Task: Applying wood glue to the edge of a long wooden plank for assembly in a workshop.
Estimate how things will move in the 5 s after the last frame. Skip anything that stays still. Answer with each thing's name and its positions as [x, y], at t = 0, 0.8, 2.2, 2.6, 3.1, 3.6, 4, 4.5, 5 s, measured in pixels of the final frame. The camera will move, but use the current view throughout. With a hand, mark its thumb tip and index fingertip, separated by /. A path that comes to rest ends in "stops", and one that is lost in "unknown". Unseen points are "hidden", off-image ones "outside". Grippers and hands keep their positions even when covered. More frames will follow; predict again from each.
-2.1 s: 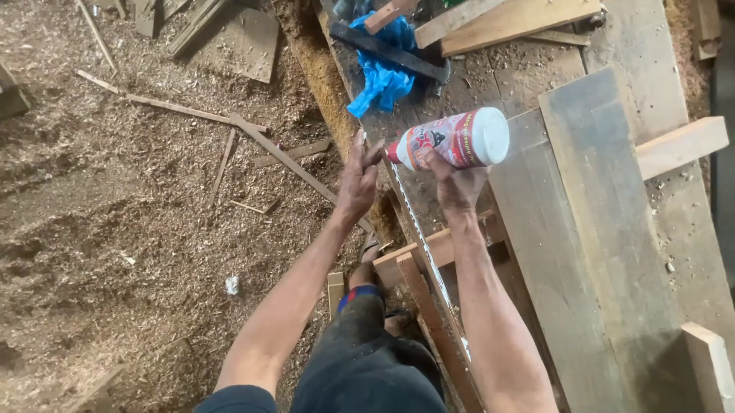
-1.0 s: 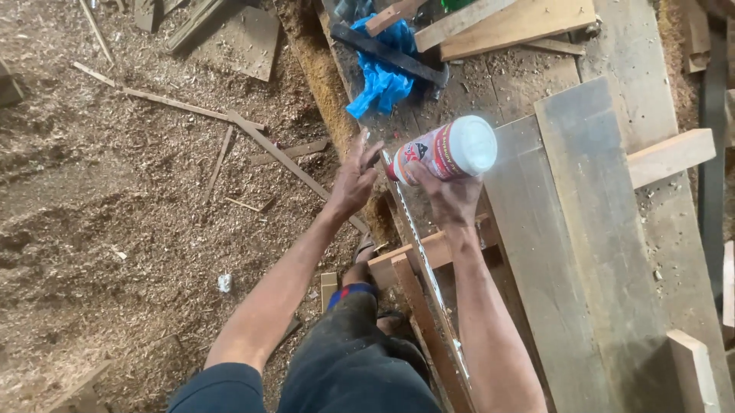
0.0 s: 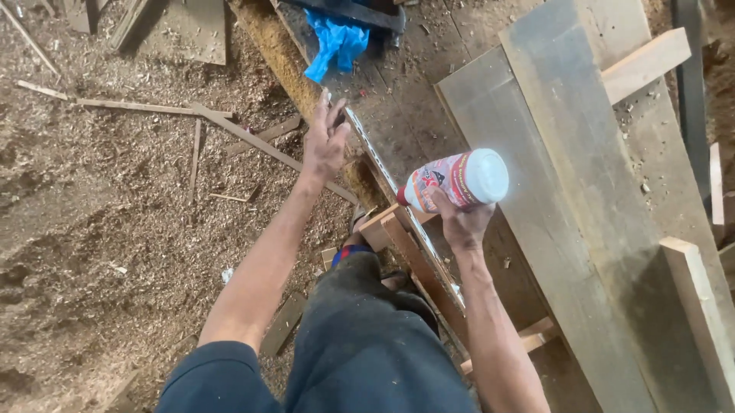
white glue bottle with red cap and label: [454, 182] [516, 297] [428, 134] [407, 87] [419, 119] [440, 165] [488, 248] [528, 336] [569, 406]
left hand: [344, 124]/[324, 87] [356, 123]/[330, 87] [352, 119]/[327, 86] [339, 123]/[326, 102] [345, 119]/[319, 86] [342, 124]/[319, 91] [370, 141]/[343, 120] [468, 298]/[432, 281] [485, 331]/[453, 309]
right hand: [428, 187]/[456, 167] [493, 292]/[523, 285] [400, 138]/[426, 128] [381, 91]/[402, 79] [398, 126]/[424, 110] [420, 174]/[447, 157] [466, 250]/[490, 239] [510, 338]/[530, 329] [554, 408]/[574, 401]

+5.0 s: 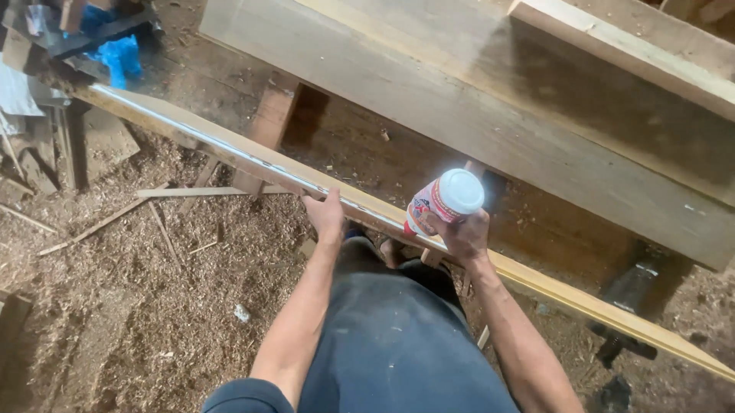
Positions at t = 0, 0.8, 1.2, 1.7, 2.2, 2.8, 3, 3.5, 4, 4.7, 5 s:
white glue bottle with red cap and label: [443, 203] [568, 272] [528, 249] [468, 218] [386, 177] [394, 175] [441, 196] [563, 250] [684, 309] [618, 281] [575, 260]
left hand: [337, 188]/[310, 191] [330, 194]/[303, 196] [331, 194]/[303, 196] [337, 189]/[305, 195] [321, 180]/[307, 196] [310, 164]/[307, 182] [342, 175]/[316, 191] [463, 231]/[423, 240] [456, 246]/[419, 249] [472, 251]/[434, 249] [465, 251]/[431, 249]
right hand: [426, 213]/[447, 196] [544, 278]/[572, 260] [507, 259]/[530, 238] [446, 225]/[469, 207] [371, 184]/[386, 178] [375, 181]/[400, 171] [424, 202]/[444, 192] [540, 262]/[560, 242] [653, 314]/[686, 301] [597, 289]/[615, 271] [561, 266]/[573, 258]

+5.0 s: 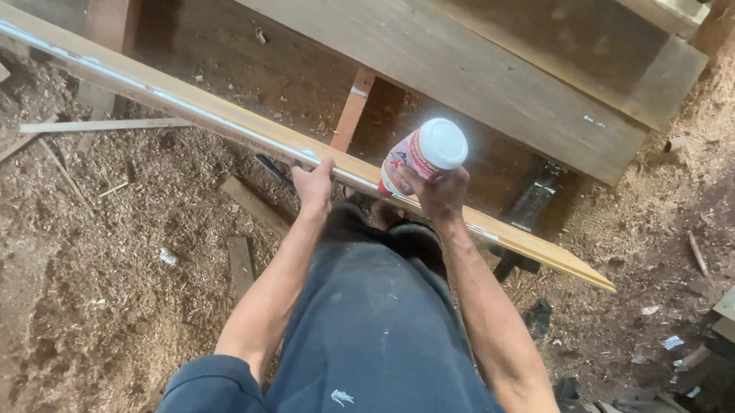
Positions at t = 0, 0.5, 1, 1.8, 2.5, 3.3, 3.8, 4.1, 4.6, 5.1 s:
white glue bottle with red cap and label: [423, 158] [537, 206] [636, 256] [681, 281] [540, 220] [598, 242] [596, 233] [597, 236] [628, 254] [665, 270]
left hand: [331, 163]/[302, 165] [326, 162]/[293, 166] [321, 162]/[290, 169] [319, 160]/[284, 167] [322, 166]/[288, 172] [317, 161]/[282, 165] [311, 162]/[275, 167] [310, 162]/[275, 166] [326, 166]/[291, 170] [331, 167]/[292, 174]
right hand: [407, 165]/[423, 157] [512, 211]/[539, 194] [605, 254]/[637, 251] [660, 280]/[687, 281] [524, 228]/[541, 222] [575, 241]/[596, 236] [572, 236]/[595, 225] [567, 235]/[594, 230] [608, 252]/[626, 252] [648, 267]/[668, 268]

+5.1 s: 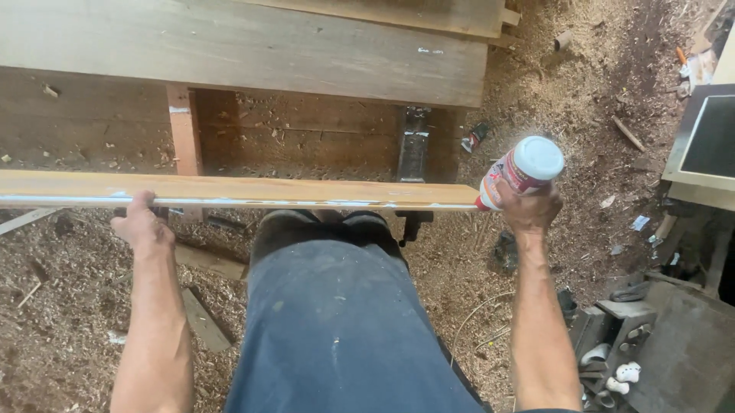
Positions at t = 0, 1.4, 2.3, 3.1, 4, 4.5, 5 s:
white glue bottle with red cap and label: [519, 174] [449, 183] [455, 180] [455, 174] [310, 169] [339, 169] [263, 165]
right hand: [503, 178]/[522, 170] [429, 185]/[454, 171] [436, 184]/[456, 170] [438, 183]/[460, 168] [304, 178]/[321, 178] [330, 178]/[345, 168] [254, 177]/[268, 163]

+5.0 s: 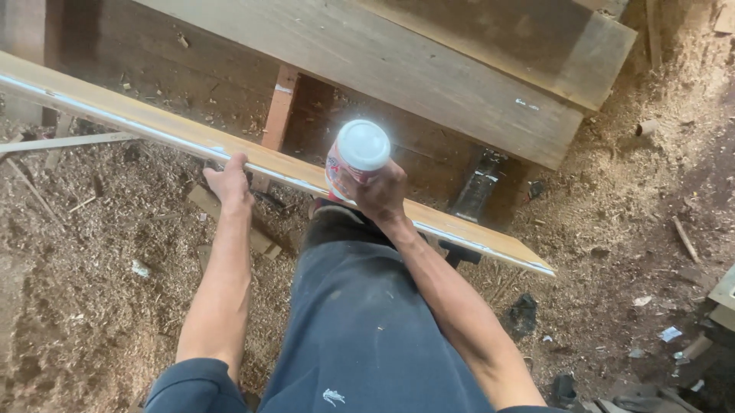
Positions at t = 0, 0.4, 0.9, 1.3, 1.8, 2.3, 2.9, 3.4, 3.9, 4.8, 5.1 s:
white glue bottle with red cap and label: [356, 161] [341, 155] [467, 201] [584, 245] [634, 274] [446, 194] [319, 236] [312, 250] [266, 198] [196, 142] [206, 106]
left hand: [240, 164]/[210, 167] [241, 163]/[213, 168] [240, 161]/[208, 172] [248, 159]/[204, 171] [215, 157]/[199, 182] [158, 179]/[122, 157] [201, 162]/[215, 145] [70, 133]/[33, 79] [109, 185]/[85, 148] [102, 192]/[53, 154] [79, 173]/outside
right hand: [344, 169]/[361, 161] [327, 168]/[346, 157] [450, 206]/[469, 204] [564, 249]/[601, 229] [639, 269]/[644, 267] [440, 191]/[446, 169] [319, 239]/[319, 219] [312, 244]/[308, 232] [267, 200]/[268, 182] [187, 141]/[201, 122] [210, 106]/[208, 100]

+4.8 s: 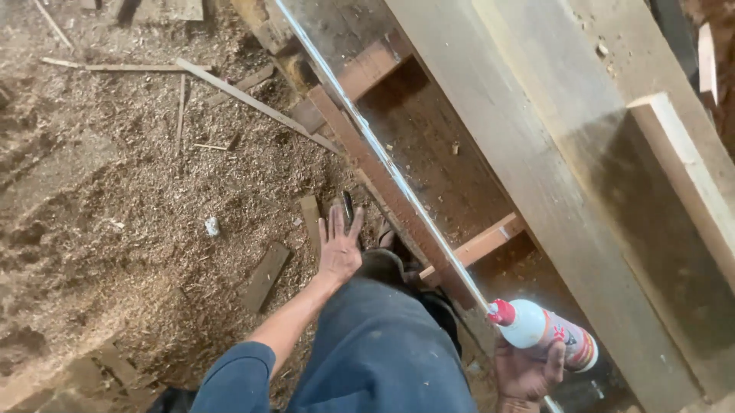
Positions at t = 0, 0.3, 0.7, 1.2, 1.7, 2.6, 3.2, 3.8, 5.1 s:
white glue bottle with red cap and label: [548, 334] [545, 293] [494, 161] outside [399, 22] [562, 309] outside outside [528, 402]
left hand: [352, 242]/[358, 207] [374, 239]/[358, 207] [346, 205]/[322, 167] [241, 26]/outside outside [361, 105]/[341, 109] [453, 246]/[433, 247] [361, 134]/[372, 122] [393, 176]/[401, 183]
right hand: [560, 343]/[545, 310] [554, 300]/[548, 289] [472, 166]/[501, 141] outside outside/[408, 17] [575, 311]/[564, 291] outside outside outside/[533, 385]

